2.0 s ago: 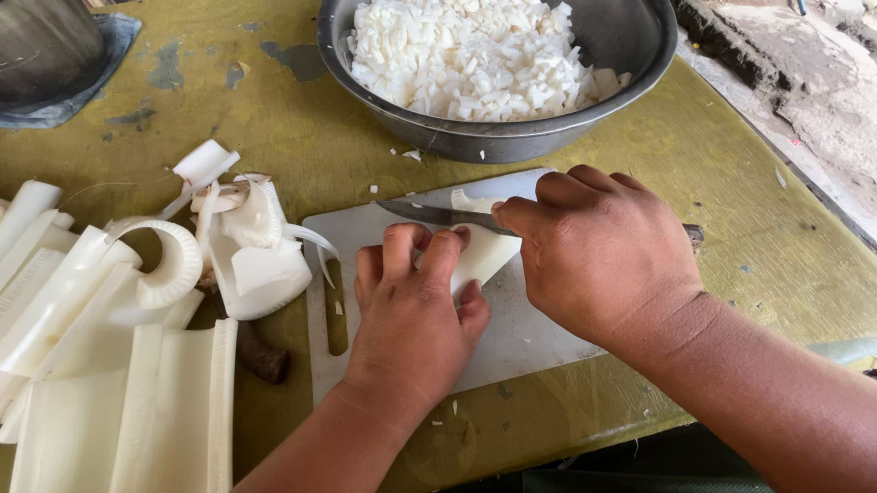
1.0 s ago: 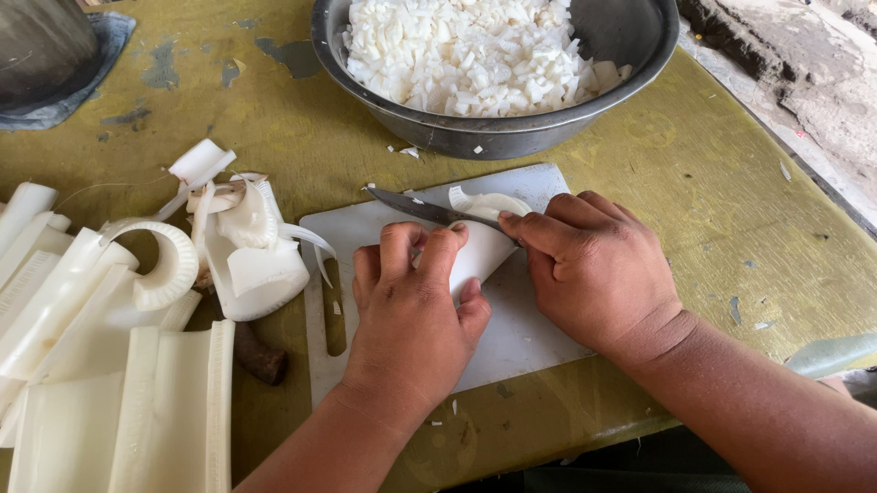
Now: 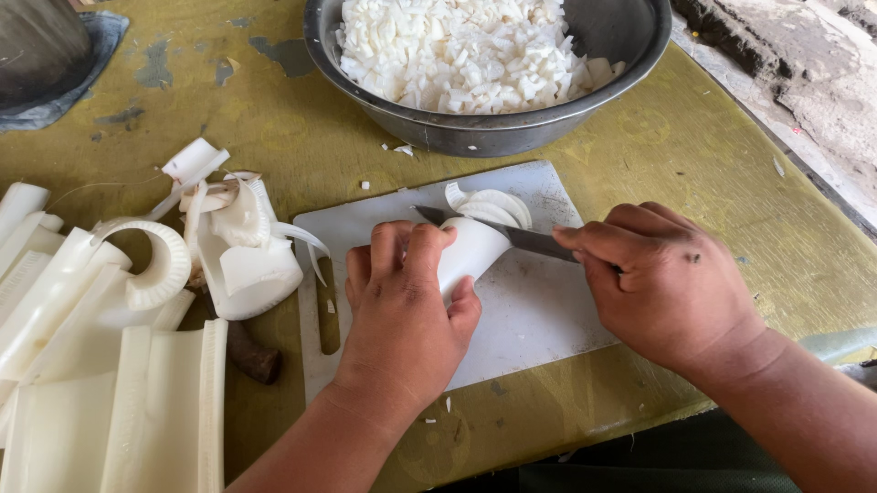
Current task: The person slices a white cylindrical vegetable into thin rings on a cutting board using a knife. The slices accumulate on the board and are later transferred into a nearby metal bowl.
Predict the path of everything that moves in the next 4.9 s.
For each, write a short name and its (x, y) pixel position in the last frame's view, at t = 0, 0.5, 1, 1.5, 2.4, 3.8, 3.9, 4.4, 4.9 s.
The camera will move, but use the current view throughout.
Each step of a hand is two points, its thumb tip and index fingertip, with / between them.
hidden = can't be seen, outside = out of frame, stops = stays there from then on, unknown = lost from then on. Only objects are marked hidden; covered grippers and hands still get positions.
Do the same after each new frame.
steel kitchen knife: (532, 242) (551, 232) (542, 233) (520, 222) (480, 218) (488, 234) (502, 240) (541, 242) (553, 235)
right hand: (582, 249)/(563, 238) (604, 241)/(589, 230) (599, 243)/(579, 229) (578, 228)/(554, 220) (533, 223)/(510, 217) (541, 252)/(512, 237) (553, 253)/(523, 237) (605, 253)/(579, 244) (616, 244)/(592, 233)

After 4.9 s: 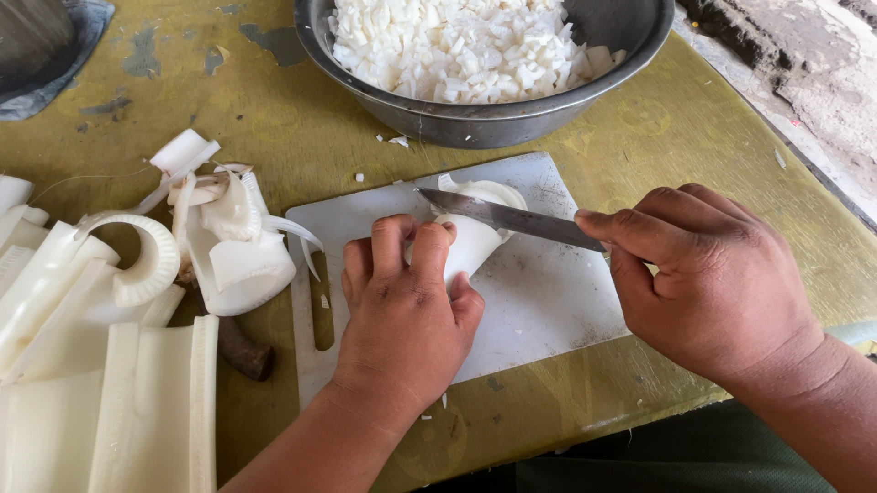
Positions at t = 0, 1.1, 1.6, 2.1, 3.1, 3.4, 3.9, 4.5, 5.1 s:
steel kitchen knife: (551, 229) (528, 227) (508, 219) (477, 215) (449, 217) (453, 218) (468, 228) (540, 246) (549, 240)
right hand: (615, 238)/(591, 226) (593, 235)/(567, 226) (578, 223)/(542, 212) (533, 216)/(506, 206) (508, 231)/(476, 214) (512, 238)/(479, 218) (524, 249)/(494, 229) (595, 256)/(575, 243) (610, 251)/(595, 239)

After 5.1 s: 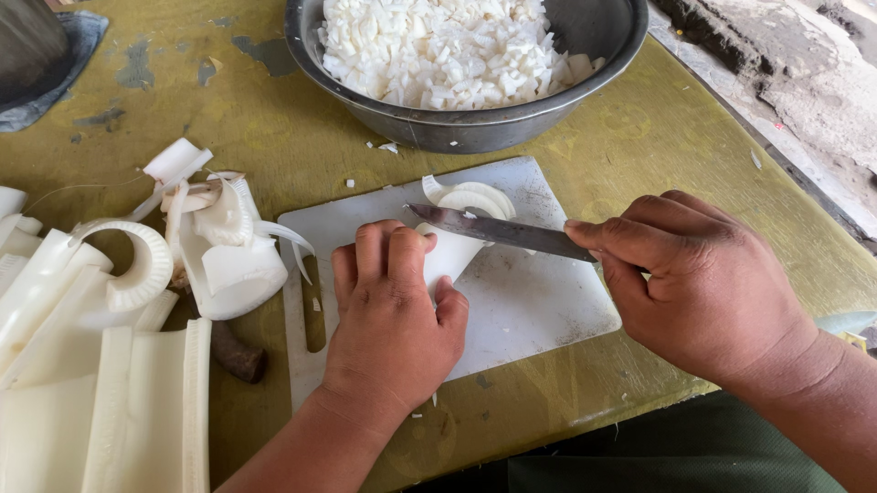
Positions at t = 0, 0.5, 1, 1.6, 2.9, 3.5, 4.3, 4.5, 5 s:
steel kitchen knife: (534, 240) (522, 234) (484, 227) (443, 228) (478, 258) (467, 268) (471, 283) (463, 279) (423, 255)
white cylindrical vegetable stalk: (443, 259) (442, 260) (440, 260) (439, 262) (408, 276) (400, 278) stops
left hand: (443, 289)/(422, 240) (441, 292)/(425, 242) (441, 295)/(424, 244) (438, 298)/(423, 244) (388, 303)/(408, 253) (370, 291)/(395, 267) (364, 300)/(391, 270) stops
right hand: (594, 249)/(579, 238) (593, 244)/(561, 233) (547, 234)/(514, 219) (500, 237)/(468, 226) (534, 297)/(502, 251) (510, 321)/(489, 258) (548, 372)/(502, 277) (551, 368)/(495, 283) (509, 329)/(444, 249)

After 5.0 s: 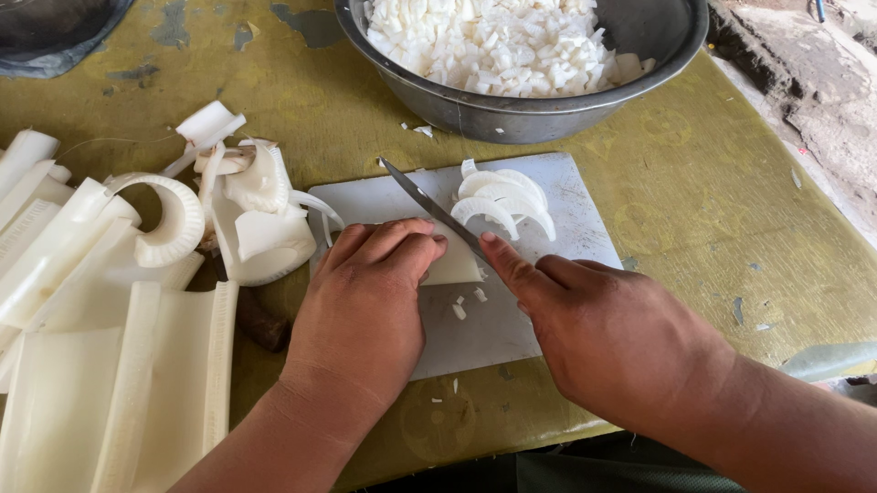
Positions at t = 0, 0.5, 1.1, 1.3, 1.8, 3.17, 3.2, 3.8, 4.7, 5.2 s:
steel kitchen knife: (469, 240) (446, 226) (504, 269) (508, 266) (511, 271) (449, 232) (449, 232) (502, 268) (507, 273) (486, 258)
right hand: (548, 320)/(491, 236) (516, 295)/(463, 219) (562, 331)/(521, 258) (574, 339)/(538, 262) (588, 354)/(543, 271) (512, 301)/(465, 228) (512, 300)/(465, 228) (559, 325)/(522, 263) (581, 350)/(531, 265) (574, 336)/(511, 256)

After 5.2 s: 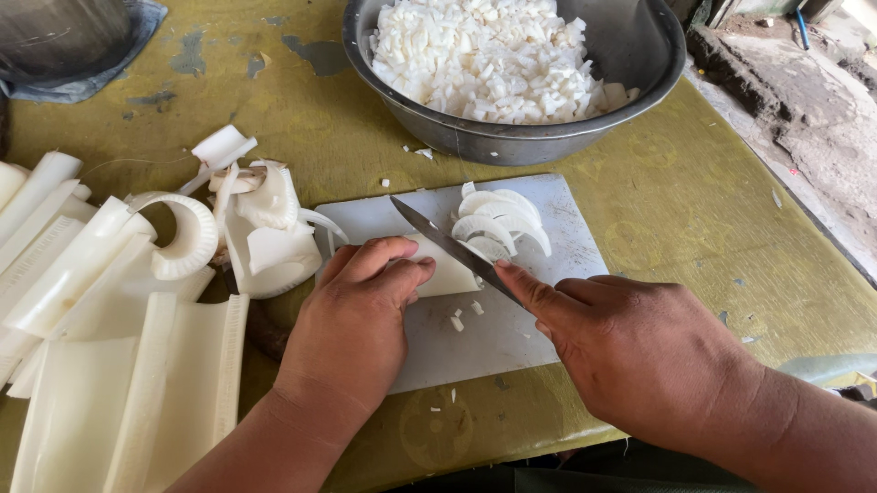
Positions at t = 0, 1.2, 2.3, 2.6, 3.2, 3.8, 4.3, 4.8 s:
steel kitchen knife: (481, 267) (491, 266) (500, 279) (491, 273) (452, 257) (458, 254) (497, 260) (500, 280)
white cylindrical vegetable stalk: (437, 270) (433, 265) (421, 266) stops
left hand: (392, 296)/(427, 268) (393, 296)/(423, 273) (402, 290)/(397, 251) (400, 290)/(400, 258) (401, 294)/(402, 261) (405, 292)/(404, 263) (409, 292)/(406, 271) (407, 293)/(405, 264)
right hand: (565, 341)/(505, 265) (539, 313)/(503, 255) (573, 347)/(525, 268) (560, 342)/(514, 263) (517, 316)/(466, 249) (500, 305)/(465, 239) (554, 315)/(513, 252) (561, 342)/(523, 271)

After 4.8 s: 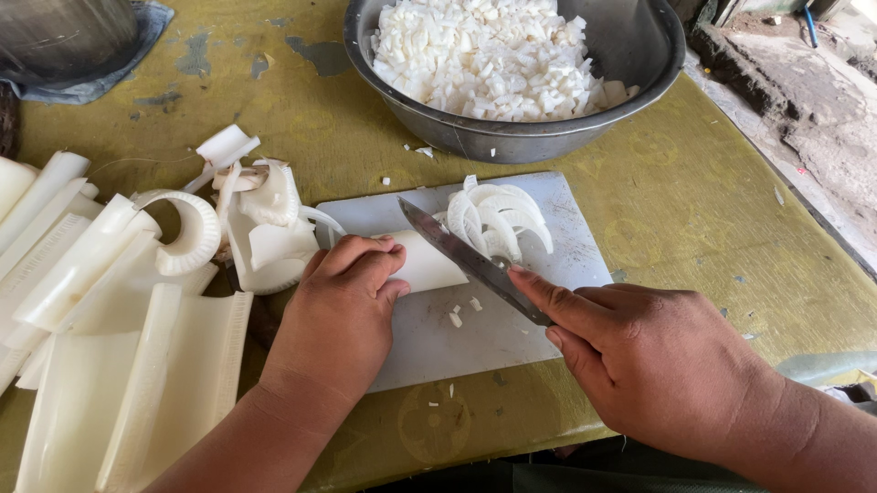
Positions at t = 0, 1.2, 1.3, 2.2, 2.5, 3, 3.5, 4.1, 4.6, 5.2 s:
steel kitchen knife: (495, 278) (435, 245) (429, 240) (504, 286) (512, 281) (518, 276) (505, 274) (460, 247) (438, 230) (504, 272)
left hand: (403, 291)/(400, 263) (397, 292)/(403, 264) (396, 293)/(402, 264) (413, 286)/(408, 252) (417, 284)/(416, 253) stops
right hand: (556, 340)/(517, 269) (487, 307)/(444, 242) (474, 299)/(439, 236) (567, 343)/(526, 277) (574, 346)/(534, 274) (588, 348)/(547, 274) (571, 344)/(530, 268) (515, 297)/(476, 235) (496, 293)/(453, 232) (564, 334)/(523, 262)

